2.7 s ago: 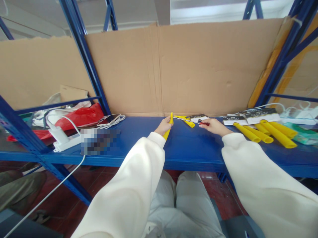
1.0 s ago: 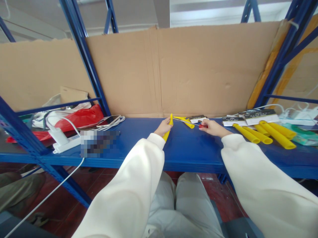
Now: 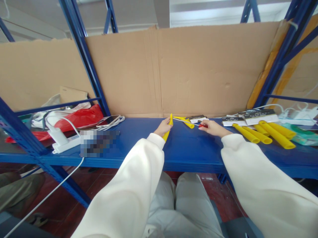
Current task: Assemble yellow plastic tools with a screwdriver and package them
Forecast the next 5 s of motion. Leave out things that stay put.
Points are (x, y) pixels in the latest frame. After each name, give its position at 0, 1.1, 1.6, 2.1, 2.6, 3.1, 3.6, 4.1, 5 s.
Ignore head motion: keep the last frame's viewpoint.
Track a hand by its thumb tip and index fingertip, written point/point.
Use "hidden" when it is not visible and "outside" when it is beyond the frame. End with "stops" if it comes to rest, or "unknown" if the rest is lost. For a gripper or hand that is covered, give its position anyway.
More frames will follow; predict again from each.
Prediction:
right hand: (198, 128)/(202, 128) (198, 128)/(203, 127) (199, 127)/(201, 129) (200, 127)/(200, 128) (200, 132)/(202, 130) (198, 133)/(201, 132) (197, 132)/(199, 130) (204, 121)/(203, 120) (199, 121)/(202, 119)

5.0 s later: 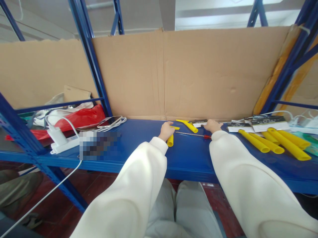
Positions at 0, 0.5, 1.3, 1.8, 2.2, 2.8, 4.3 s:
yellow plastic scraper: (171, 136) (171, 136) (170, 134) (169, 130) (166, 126) (160, 123) (177, 126)
black and white packaging card: (200, 123) (202, 118) (200, 112) (190, 113) (186, 117) (188, 116) (181, 123)
left hand: (171, 130)/(174, 123) (171, 130)/(173, 123) (174, 133)/(170, 132) (171, 127)/(173, 127) (164, 121)/(164, 120) (156, 120)/(155, 119) (176, 119)/(176, 119)
right hand: (202, 125)/(206, 123) (204, 119)/(209, 118) (201, 119)/(206, 116) (193, 121)/(196, 119) (190, 124)/(192, 122) (191, 123)/(193, 121) (185, 125)/(191, 126)

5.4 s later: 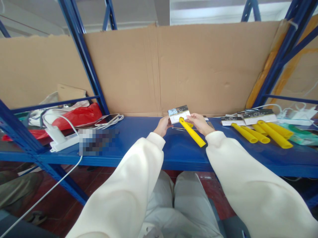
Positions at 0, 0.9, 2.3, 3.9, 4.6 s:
yellow plastic scraper: (189, 130) (189, 129) (192, 126) (236, 127) (246, 129)
black and white packaging card: (179, 114) (175, 118) (181, 109) (227, 118) (232, 119)
left hand: (171, 115)/(174, 115) (173, 119)/(171, 114) (164, 117)/(162, 112) unknown
right hand: (184, 116)/(187, 117) (183, 118)/(186, 116) (185, 120)/(181, 115) (229, 120)/(227, 118) (186, 126)/(184, 121)

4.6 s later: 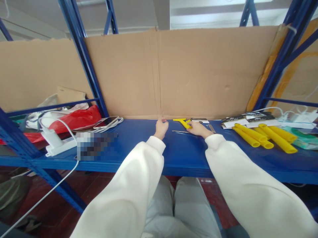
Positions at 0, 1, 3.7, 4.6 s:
yellow plastic scraper: (185, 124) (176, 127) (169, 129) (170, 132)
left hand: (168, 122)/(166, 118) (175, 122)/(175, 124) (170, 134)/(174, 126) (173, 132)/(175, 128)
right hand: (186, 129)/(185, 124) (175, 129)/(171, 126) (213, 129)/(210, 126) (207, 129)/(211, 127)

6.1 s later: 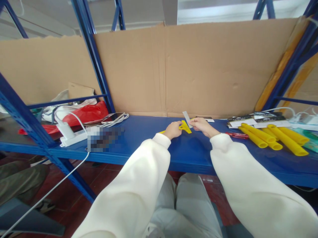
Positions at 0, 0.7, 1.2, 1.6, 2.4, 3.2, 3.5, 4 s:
thin metal blade: (187, 119) (187, 123) (188, 123) (188, 124) (189, 126) stops
right hand: (187, 122)/(190, 125) (186, 126)/(191, 128) (184, 127)/(192, 128) (182, 126)/(192, 128) (185, 129)/(192, 130) (208, 123)/(207, 115) (199, 125)/(198, 120) (189, 124)/(189, 124)

